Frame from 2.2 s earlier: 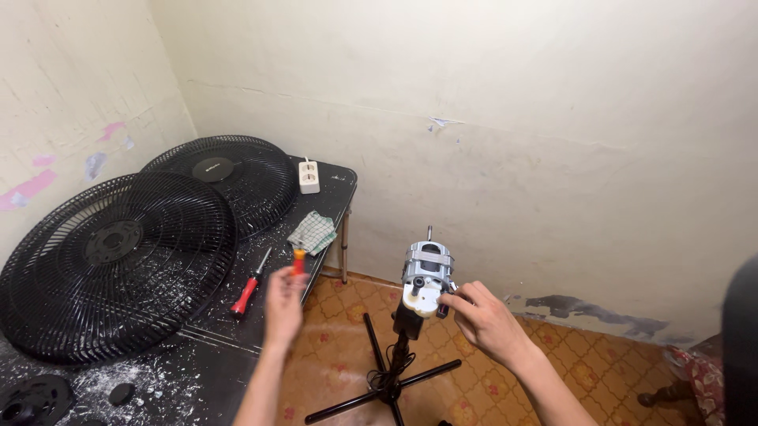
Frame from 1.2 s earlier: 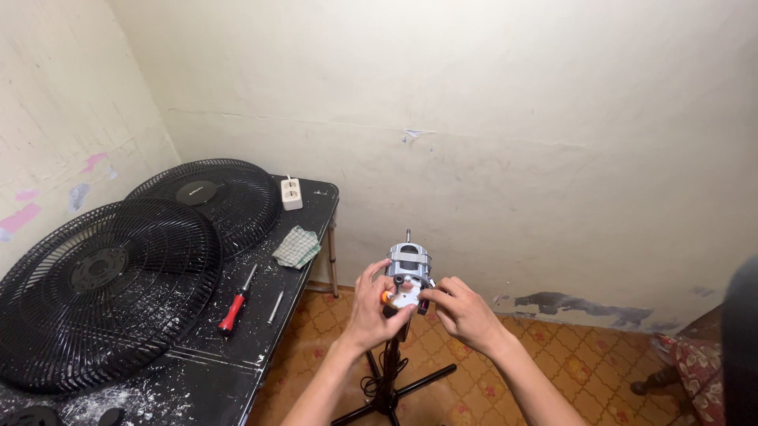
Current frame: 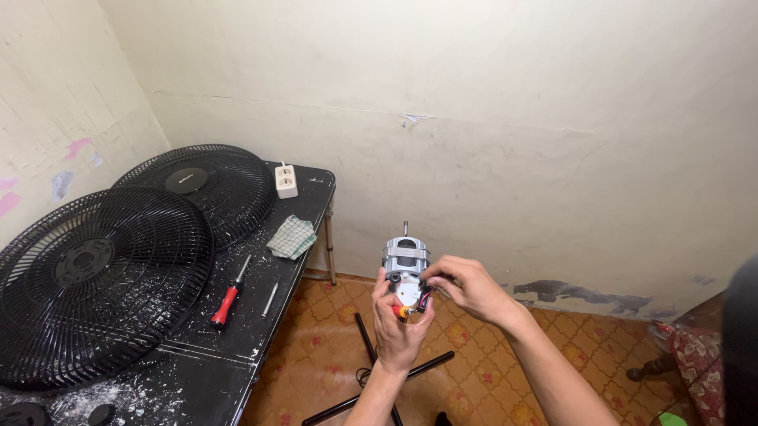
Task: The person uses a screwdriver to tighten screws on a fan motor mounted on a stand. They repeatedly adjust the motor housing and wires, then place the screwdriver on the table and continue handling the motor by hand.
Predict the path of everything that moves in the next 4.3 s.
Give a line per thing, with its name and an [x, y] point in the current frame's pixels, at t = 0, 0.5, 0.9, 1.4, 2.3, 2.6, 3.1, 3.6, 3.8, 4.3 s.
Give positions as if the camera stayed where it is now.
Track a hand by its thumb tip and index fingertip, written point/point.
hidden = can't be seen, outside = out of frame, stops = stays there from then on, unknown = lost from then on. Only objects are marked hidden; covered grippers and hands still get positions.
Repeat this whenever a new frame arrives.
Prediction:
right hand: [431, 282]/[426, 275] [426, 282]/[422, 277] [420, 292]/[419, 286] [418, 294]/[415, 288] [420, 294]/[421, 286] [428, 280]/[431, 270] [422, 294]/[417, 285] [419, 294]/[413, 286] [420, 289]/[420, 285] [422, 290]/[421, 284]

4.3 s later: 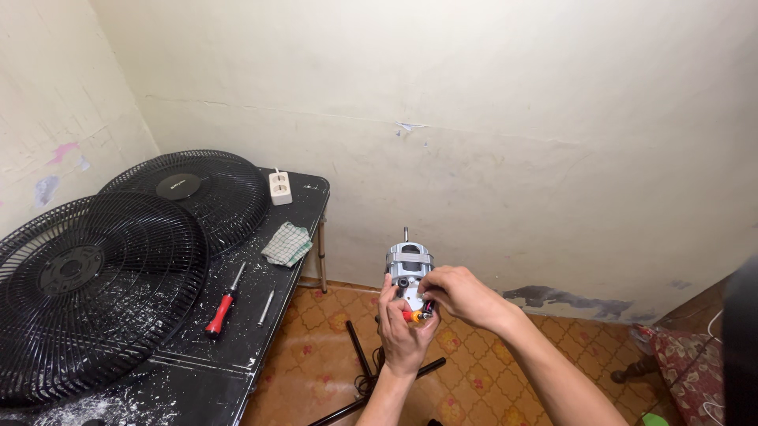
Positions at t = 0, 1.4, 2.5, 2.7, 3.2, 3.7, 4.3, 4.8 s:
red and yellow screwdriver: [412, 316] [411, 311] [415, 308] [415, 307] [466, 279] [480, 271] [461, 265] [453, 264]
left hand: [432, 307]/[407, 301] [434, 303]/[407, 300] [434, 303]/[407, 292] [435, 305]/[403, 293] [435, 301]/[406, 292] [434, 302]/[417, 288] stops
right hand: [426, 296]/[424, 290] [433, 304]/[430, 299] [420, 322]/[406, 304] [419, 318]/[413, 301] [466, 267]/[450, 267] [480, 278]/[482, 263] [469, 253]/[460, 260] [455, 254]/[451, 258]

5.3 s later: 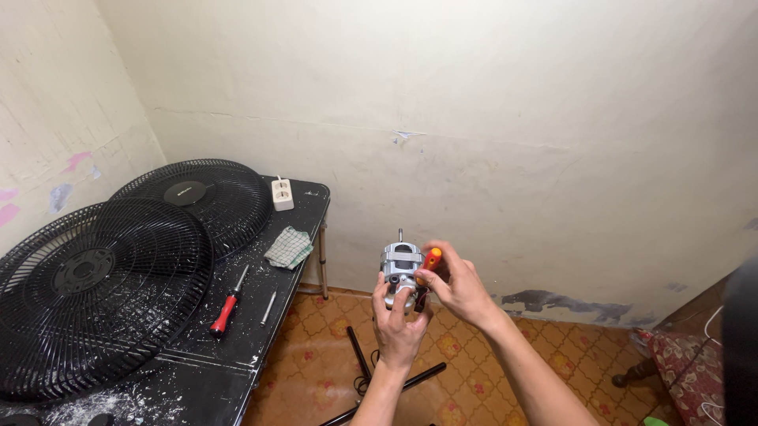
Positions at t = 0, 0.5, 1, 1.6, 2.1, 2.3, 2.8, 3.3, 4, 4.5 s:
red and yellow screwdriver: [430, 263] [427, 268] [427, 271] [426, 271] [425, 269] [426, 270] [419, 270] [418, 270] [412, 263] [414, 265]
left hand: [425, 303]/[408, 288] [428, 300]/[408, 292] [425, 299]/[404, 287] [431, 305]/[408, 299] [427, 304]/[405, 293] [430, 310]/[403, 295] [410, 294]/[408, 284] [418, 302]/[413, 281] [415, 281]/[415, 271] [413, 283]/[422, 265]
right hand: [420, 272]/[425, 250] [420, 278]/[422, 248] [415, 279]/[420, 249] [416, 272]/[418, 253] [416, 270]/[424, 250] [417, 270]/[426, 251] [414, 273]/[414, 252] [415, 270]/[410, 251] [424, 306]/[426, 315] [410, 317]/[421, 302]

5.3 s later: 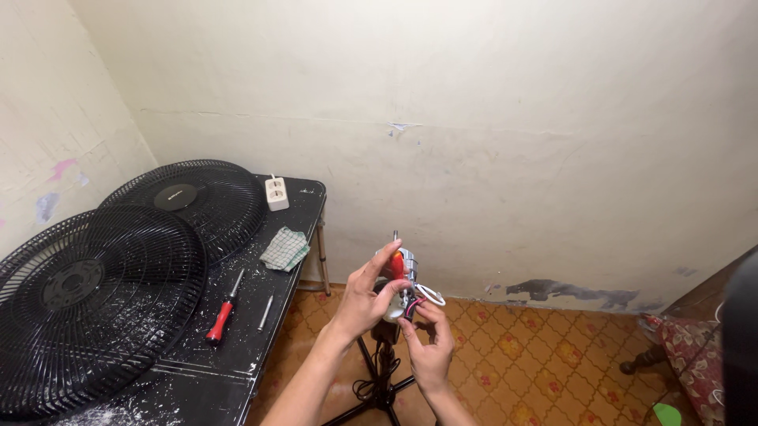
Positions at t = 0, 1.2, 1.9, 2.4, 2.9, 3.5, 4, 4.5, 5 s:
left hand: [405, 283]/[398, 242] [410, 272]/[423, 252] [408, 271]/[407, 252] [407, 274]/[405, 253] [411, 277]/[408, 255] [396, 267]/[406, 250] [399, 268]/[402, 248] [401, 272]/[408, 255] [399, 266]/[405, 249]
right hand: [403, 321]/[418, 308] [404, 319]/[412, 302] [405, 318]/[412, 302] [406, 319]/[414, 303] [406, 317]/[414, 301] [410, 317]/[418, 298] [412, 315]/[422, 293] [411, 316]/[415, 298] [405, 313]/[410, 298]

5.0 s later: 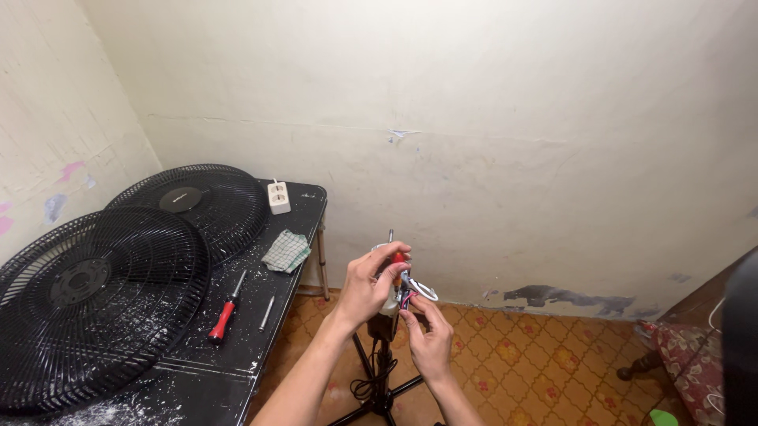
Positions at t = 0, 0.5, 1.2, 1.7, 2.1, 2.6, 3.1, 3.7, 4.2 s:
red and yellow screwdriver: [399, 264] [388, 266] hidden hidden hidden hidden [350, 239] [246, 292] [239, 306]
fan motor on black stand: [393, 278] [394, 274] [382, 262] [370, 271] [374, 265] [374, 266] [391, 271] [392, 271] [398, 271]
left hand: [399, 264]/[405, 247] [388, 259]/[393, 252] [405, 232]/[406, 260] [396, 226]/[402, 259] [405, 229]/[404, 261] [407, 232]/[404, 262] [347, 226]/[348, 214] [239, 293]/[240, 291] [245, 311]/[240, 316]
right hand: [405, 312]/[410, 296] [408, 307]/[414, 293] [405, 309]/[410, 295] [403, 308]/[406, 295] [402, 308]/[408, 295] [403, 308]/[408, 295] [407, 311]/[418, 290] [396, 322]/[405, 310] [382, 316]/[393, 297]

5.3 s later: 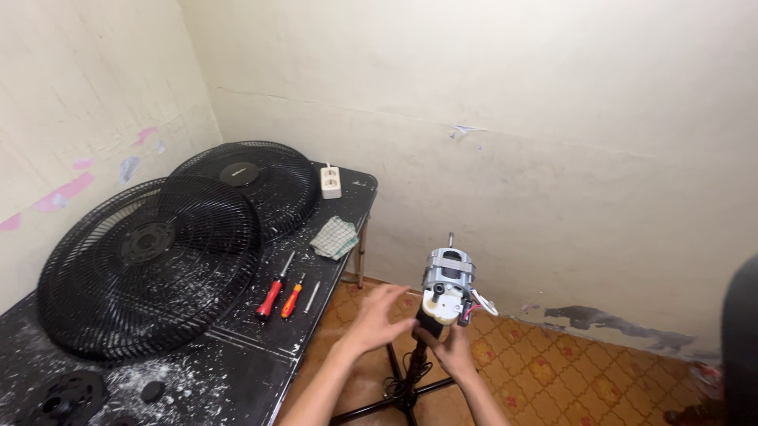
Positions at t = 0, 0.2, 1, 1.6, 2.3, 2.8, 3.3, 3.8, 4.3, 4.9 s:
fan motor on black stand: [448, 283] [442, 286] [449, 281] [460, 271] [458, 274] stops
left hand: [416, 323]/[406, 286] [439, 335]/[433, 293] [459, 308]/[450, 286] [466, 309]/[424, 250] [464, 300]/[430, 244] [384, 318]/[384, 310] [174, 406]/[169, 394] outside/[142, 419] outside/[138, 425] outside/[142, 425]
right hand: [420, 332]/[427, 315] [425, 338]/[430, 316] [441, 338]/[440, 306] [462, 314]/[462, 301] [454, 320]/[461, 304] [454, 330]/[476, 305] [326, 369]/[318, 360] [186, 407]/[187, 387] [176, 403]/[182, 395] [310, 367]/[307, 360]

